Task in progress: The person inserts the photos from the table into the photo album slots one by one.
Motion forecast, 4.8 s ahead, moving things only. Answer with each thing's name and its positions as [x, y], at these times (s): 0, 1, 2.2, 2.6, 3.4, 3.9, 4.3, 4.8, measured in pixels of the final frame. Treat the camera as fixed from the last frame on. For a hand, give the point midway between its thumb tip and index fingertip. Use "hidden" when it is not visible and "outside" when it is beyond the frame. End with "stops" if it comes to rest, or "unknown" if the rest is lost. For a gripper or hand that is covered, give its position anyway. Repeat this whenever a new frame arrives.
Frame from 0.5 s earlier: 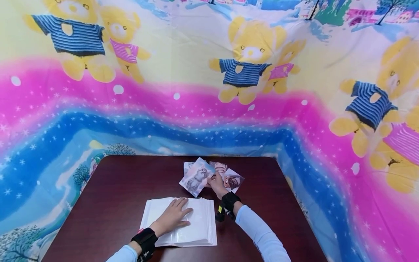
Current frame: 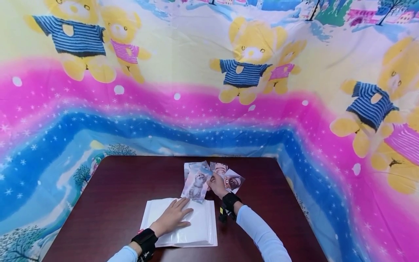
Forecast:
pastel gray kitten photo: [197, 183] [192, 192] [190, 215] [190, 216] hidden hidden hidden hidden
left hand: [191, 218] [192, 226] [191, 237] [193, 234] [157, 201] [154, 212] [173, 218] [179, 224]
right hand: [209, 181] [200, 179] [195, 198] [196, 196] [181, 210] [198, 210] [199, 196] [201, 188]

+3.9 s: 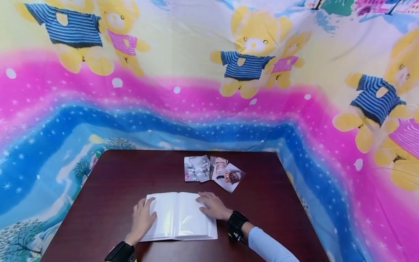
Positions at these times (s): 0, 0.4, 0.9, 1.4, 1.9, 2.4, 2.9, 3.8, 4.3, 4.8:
black-and-white photo: [198, 168] [198, 168] [198, 168] [198, 168] [200, 169] [196, 173] [188, 189] [192, 184] [195, 173] [193, 174]
left hand: [154, 206] [173, 213] [179, 218] [179, 219] [179, 219] [184, 219] [166, 193] [176, 197] [191, 209] [190, 210]
right hand: [198, 204] [199, 190] [201, 182] [203, 180] [209, 182] [211, 181] [205, 178] [201, 186] [204, 178] [202, 180]

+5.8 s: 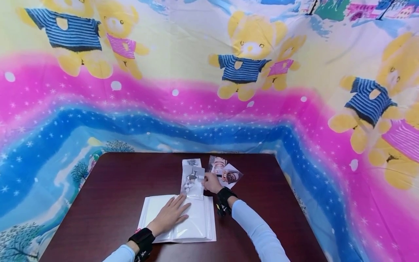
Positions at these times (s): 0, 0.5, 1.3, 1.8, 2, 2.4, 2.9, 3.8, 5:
black-and-white photo: [193, 182] [189, 186] [189, 192] [190, 205] [189, 210] [189, 207] hidden hidden hidden
left hand: [189, 210] [190, 217] [191, 232] [192, 232] [192, 232] [192, 221] [155, 203] [183, 218] [189, 229]
right hand: [204, 184] [199, 170] [193, 176] [196, 187] [196, 193] [194, 186] [173, 218] [216, 189] [200, 184]

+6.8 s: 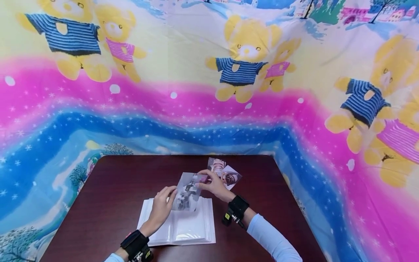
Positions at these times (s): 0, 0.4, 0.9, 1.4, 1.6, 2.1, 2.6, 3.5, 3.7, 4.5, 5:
gray photo with pink corner: [189, 191] [192, 177] [193, 177] [191, 178] [191, 182] [194, 182] [193, 183] [192, 184] [194, 184] [189, 189] [188, 200]
left hand: [177, 191] [181, 199] [189, 216] [188, 216] [188, 216] [188, 216] [188, 216] [188, 214] [189, 214] [189, 217] [188, 235]

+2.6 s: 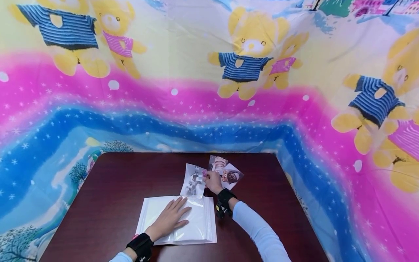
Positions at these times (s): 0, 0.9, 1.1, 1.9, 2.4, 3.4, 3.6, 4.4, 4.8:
gray photo with pink corner: [194, 182] [193, 183] [195, 184] [190, 189] [189, 200] [185, 205] hidden hidden hidden
left hand: [189, 215] [189, 214] [189, 213] [190, 217] [189, 235] [188, 215] [178, 209] [173, 223] [184, 227]
right hand: [204, 180] [203, 183] [205, 184] [196, 177] [194, 182] [188, 188] [177, 198] [204, 194] [223, 186]

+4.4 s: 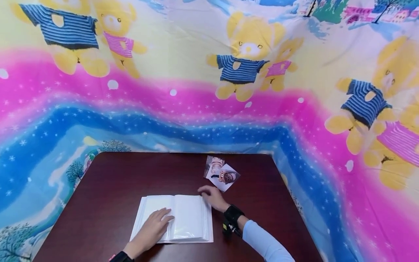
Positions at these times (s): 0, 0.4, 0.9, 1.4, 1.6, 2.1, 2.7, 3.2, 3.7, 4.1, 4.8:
cat in orange costume photo: [226, 178] [226, 177] [219, 183] [220, 182] [218, 182] [196, 185] [189, 197] [195, 180] [193, 174] [192, 180] [191, 185]
left hand: [170, 222] [181, 225] [181, 226] [185, 230] [186, 228] [189, 203] [179, 203] [181, 209] [188, 213] stops
right hand: [201, 193] [220, 186] [224, 182] [231, 183] [230, 182] [208, 193] [198, 195] [206, 176] [204, 173] [205, 178] [200, 174]

